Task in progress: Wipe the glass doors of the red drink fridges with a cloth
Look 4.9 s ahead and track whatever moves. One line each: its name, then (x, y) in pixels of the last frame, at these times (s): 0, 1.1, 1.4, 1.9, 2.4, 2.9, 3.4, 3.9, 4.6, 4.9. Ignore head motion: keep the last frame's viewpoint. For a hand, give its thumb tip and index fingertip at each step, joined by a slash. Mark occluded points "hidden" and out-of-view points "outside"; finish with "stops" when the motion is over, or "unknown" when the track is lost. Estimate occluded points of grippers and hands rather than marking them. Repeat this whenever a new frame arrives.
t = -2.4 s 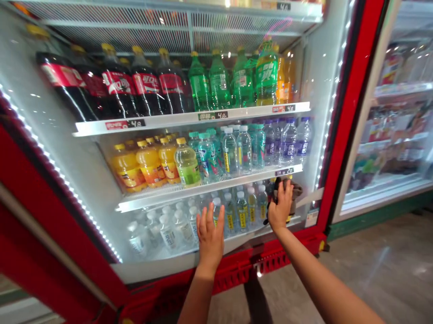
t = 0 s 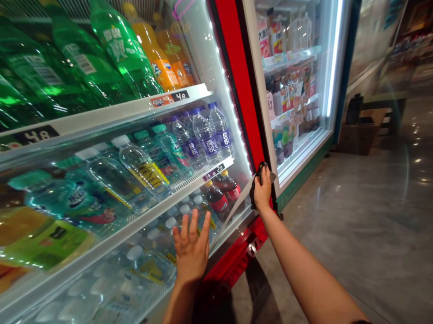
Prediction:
dark gray and yellow cleaning cloth: (260, 184) (239, 208) (208, 247) (191, 271) (166, 289) (143, 316) outside outside outside outside
left hand: (206, 234)/(210, 216) (153, 303)/(146, 288) (140, 313)/(124, 305) outside outside outside outside outside outside outside
right hand: (258, 180)/(265, 168) (229, 214)/(234, 196) (201, 268)/(180, 270) (183, 292)/(160, 306) (157, 316)/outside outside outside outside outside unknown

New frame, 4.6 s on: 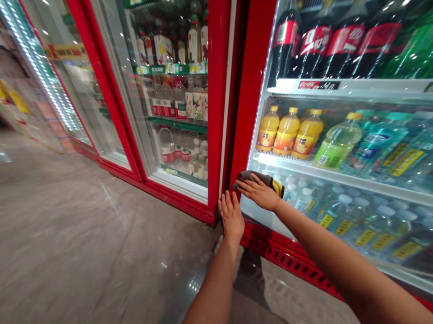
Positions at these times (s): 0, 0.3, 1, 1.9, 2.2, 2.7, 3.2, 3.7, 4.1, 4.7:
dark gray and yellow cleaning cloth: (260, 184) (259, 174) (271, 194) (283, 203) (258, 178) (252, 184) (255, 191) (264, 199) (270, 202) (283, 203)
left hand: (233, 210)/(233, 193) (233, 210)/(232, 193) (231, 203)/(231, 185) (233, 199)/(235, 180) (232, 205)/(232, 187) (230, 209)/(230, 190) (226, 213)/(226, 196) (227, 213)/(226, 196) (230, 212)/(229, 194) (239, 208)/(238, 191)
right hand: (246, 191)/(235, 187) (244, 184)/(234, 178) (257, 202)/(246, 195) (270, 205)/(257, 194) (244, 185)/(234, 177) (240, 191)/(230, 187) (240, 201)/(232, 197) (251, 206)/(240, 198) (256, 205)/(247, 200) (273, 211)/(261, 199)

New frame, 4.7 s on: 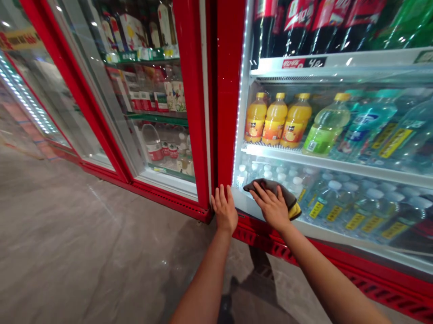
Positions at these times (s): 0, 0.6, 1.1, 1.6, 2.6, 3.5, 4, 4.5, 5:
dark gray and yellow cleaning cloth: (274, 196) (305, 220) (324, 220) (372, 218) outside outside outside outside outside
left hand: (229, 204)/(228, 187) (256, 204)/(259, 186) (273, 203)/(280, 185) (297, 203)/(309, 187) (353, 225)/(397, 219) (370, 225)/(409, 218) (364, 224)/(399, 215) (362, 223)/(396, 217) (359, 223)/(392, 217)
right hand: (264, 205)/(251, 194) (293, 225)/(276, 216) (312, 225)/(294, 218) (355, 226)/(335, 215) outside outside unknown

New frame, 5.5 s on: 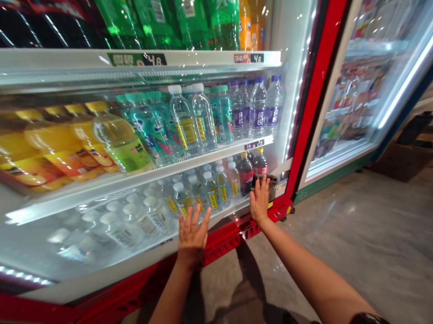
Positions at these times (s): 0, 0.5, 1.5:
dark gray and yellow cleaning cloth: (263, 188) (251, 191) (233, 196)
left hand: (204, 226)/(211, 212) (198, 229)/(203, 215) (179, 238)/(176, 222)
right hand: (251, 195)/(254, 180) (240, 203)/(228, 198) (227, 207)/(215, 205)

